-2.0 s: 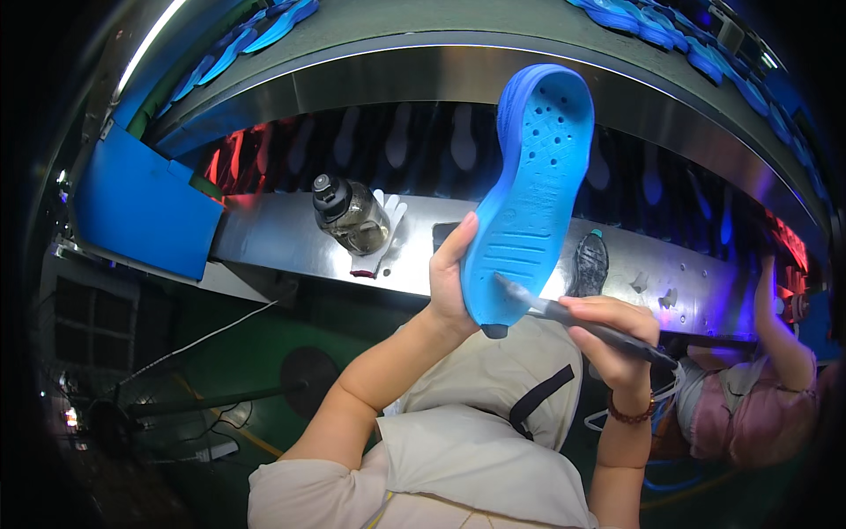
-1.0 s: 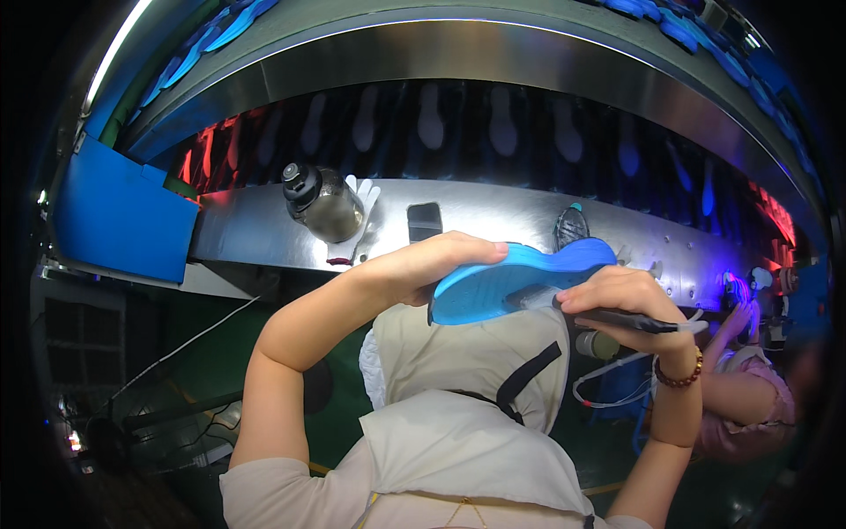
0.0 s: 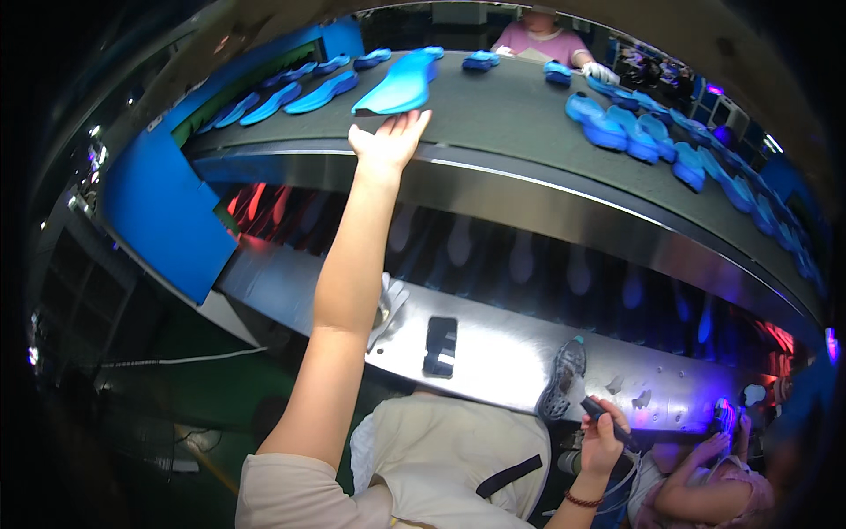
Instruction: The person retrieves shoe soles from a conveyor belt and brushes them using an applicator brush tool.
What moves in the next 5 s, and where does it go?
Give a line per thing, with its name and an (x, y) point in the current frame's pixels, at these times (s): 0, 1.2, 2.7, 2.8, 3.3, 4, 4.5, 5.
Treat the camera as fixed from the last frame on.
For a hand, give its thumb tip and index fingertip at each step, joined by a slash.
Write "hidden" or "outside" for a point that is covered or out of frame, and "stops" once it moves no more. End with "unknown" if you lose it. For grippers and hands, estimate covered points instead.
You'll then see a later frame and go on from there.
applicator brush with hose: (603, 417) (578, 394) (570, 431) (558, 422) (551, 434) (566, 441) (571, 449) (544, 446)
blue shoe sole: (397, 87) (386, 108) stops
blue shoe sole: (604, 130) (514, 382) (488, 334) (486, 327) (555, 333) (517, 404) (489, 378) (487, 369)
left hand: (358, 127)/(395, 110) (480, 337)/(536, 364) (422, 311)/(514, 314) (418, 305)/(511, 306) (495, 342)/(531, 342) (503, 374)/(516, 393) (466, 336)/(510, 352) (449, 324)/(510, 339)
right hand: (606, 415)/(603, 400) (578, 396)/(578, 381) (548, 438)/(551, 422) (543, 426)/(545, 412) (540, 440)/(538, 422) (556, 449)/(551, 433) (561, 456)/(564, 439) (521, 446)/(523, 430)

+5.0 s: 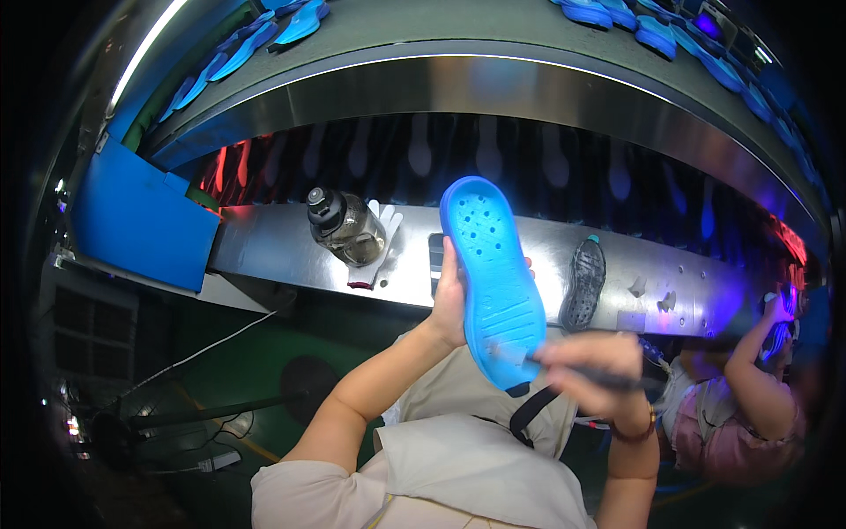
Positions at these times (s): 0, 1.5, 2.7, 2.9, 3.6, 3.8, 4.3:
applicator brush with hose: (575, 369) (573, 369) (586, 345) (627, 329) (644, 332) (648, 332) (601, 284)
blue shoe sole: (494, 283) (563, 306) (526, 243) (389, 25) (347, 11) stops
blue shoe sole: (587, 13) (587, 13) (587, 13) (587, 13) (562, 2) (543, 62) (542, 300)
left hand: (442, 237)/(516, 244) (541, 268)/(559, 290) (466, 233)/(506, 229) (334, 45)/(389, 21) (564, 21)/(549, 11) (480, 80)/(473, 64) (489, 261)/(564, 283)
right hand: (549, 371)/(548, 352) (559, 382)/(551, 366) (593, 339)/(589, 324) (635, 329)/(628, 317) (642, 335)/(644, 320) (646, 331)/(647, 315) (594, 284)/(588, 272)

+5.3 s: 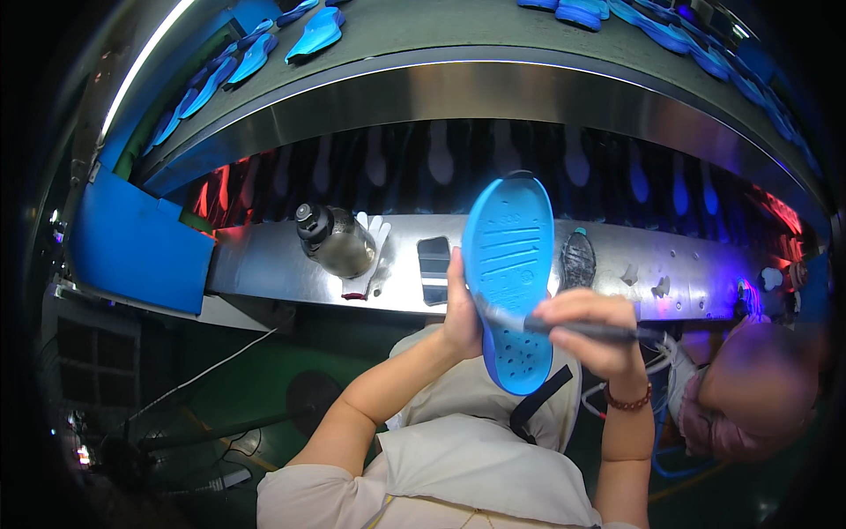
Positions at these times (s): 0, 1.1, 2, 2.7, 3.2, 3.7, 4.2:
applicator brush with hose: (566, 327) (569, 335) (595, 363) (572, 320) (569, 348) (550, 369) (540, 400)
blue shoe sole: (510, 282) (555, 246) (506, 303) (490, 286) (465, 245) (493, 217) (522, 224)
left hand: (447, 245)/(524, 248) (493, 257)/(534, 253) (462, 271)/(497, 287) (426, 237)/(509, 233) (377, 195)/(487, 190) (446, 233)/(497, 220) (459, 206)/(516, 211)
right hand: (553, 336)/(547, 316) (555, 348)/(549, 325) (585, 375)/(580, 359) (549, 323)/(548, 303) (565, 362)/(560, 346) (540, 365)/(537, 343) (527, 410)/(521, 395)

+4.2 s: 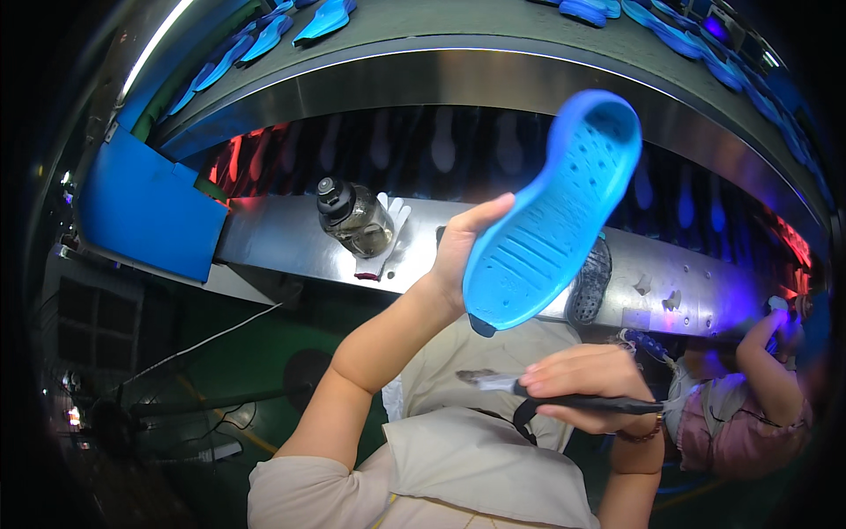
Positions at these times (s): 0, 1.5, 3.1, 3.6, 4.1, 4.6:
applicator brush with hose: (558, 395) (581, 237) (639, 324) (647, 307) (630, 295) (545, 307)
blue shoe sole: (555, 218) (522, 271) (350, 6) stops
blue shoe sole: hidden hidden outside (555, 13) (511, 258) (517, 285)
left hand: (496, 193)/(550, 204) (539, 247)/(553, 257) (572, 11)/(545, 4) (575, 21)/(555, 27) (495, 242)/(528, 256) (470, 253)/(527, 259)
right hand: (543, 405)/(541, 389) (561, 225)/(565, 248) (646, 325)/(645, 310) (650, 315)/(654, 304) (630, 295)/(628, 279) (534, 303)/(536, 289)

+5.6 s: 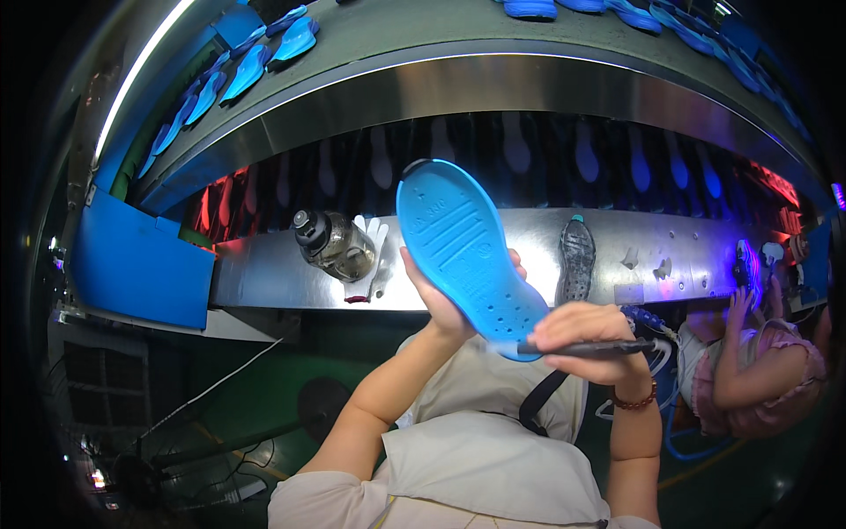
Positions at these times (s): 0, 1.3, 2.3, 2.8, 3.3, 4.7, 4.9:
applicator brush with hose: (568, 348) (581, 360) (563, 309) (559, 304) (560, 342) (582, 349) (607, 346)
blue shoe sole: (469, 258) (552, 294) (480, 263) (487, 271) (461, 237) (543, 304) (528, 314)
left hand: (396, 249)/(493, 228) (503, 279)/(529, 287) (417, 227)/(491, 218) (421, 235)/(497, 225) (380, 204)/(472, 192) (527, 277)/(537, 292) (517, 289)/(528, 302)
right hand: (548, 361)/(543, 343) (571, 371)/(559, 358) (555, 314)/(549, 294) (545, 309)/(541, 294) (555, 359)/(549, 343) (568, 359)/(553, 348) (588, 360)/(573, 347)

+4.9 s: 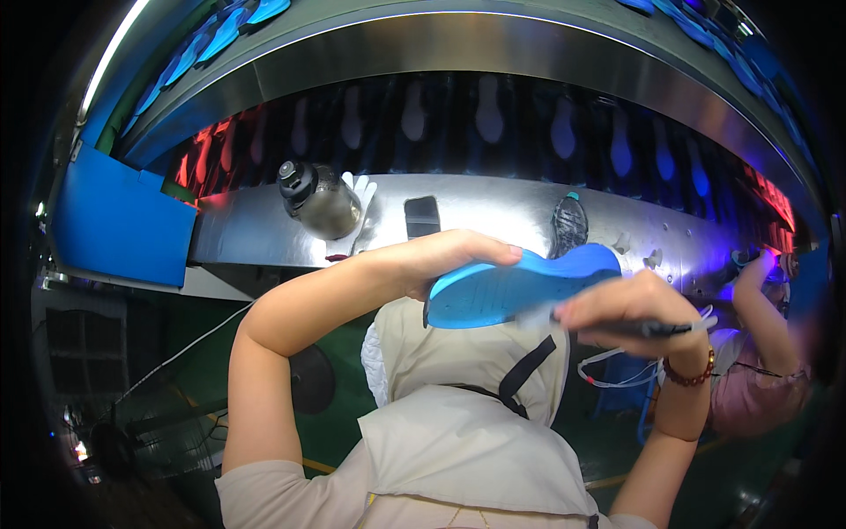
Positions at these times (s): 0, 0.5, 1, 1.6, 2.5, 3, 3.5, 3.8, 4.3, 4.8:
applicator brush with hose: (608, 324) (611, 248) (650, 214) (612, 126) (621, 186) (592, 269) (544, 255) (553, 319) (556, 304) (570, 316)
blue shoe sole: (521, 286) (521, 248) (443, 59) outside stops
blue shoe sole: outside outside outside outside (528, 1) (522, 263) (505, 266) (474, 256) (495, 254) (463, 205)
left hand: (521, 254)/(527, 271) (494, 220)/(529, 235) (374, 28)/(453, 22) outside (404, 0)/outside (456, 221)/(527, 239) (450, 231)/(504, 226) (415, 217)/(494, 226) (424, 211)/(509, 212) (371, 190)/(484, 174)
right hand: (587, 337)/(574, 321) (602, 243)/(594, 231) (657, 204)/(644, 195) (582, 108)/(628, 73) (606, 163)/(616, 154) (583, 273)/(580, 253) (512, 241)/(513, 223) (535, 325)/(525, 311) (542, 314)/(534, 295) (553, 321)/(551, 306)

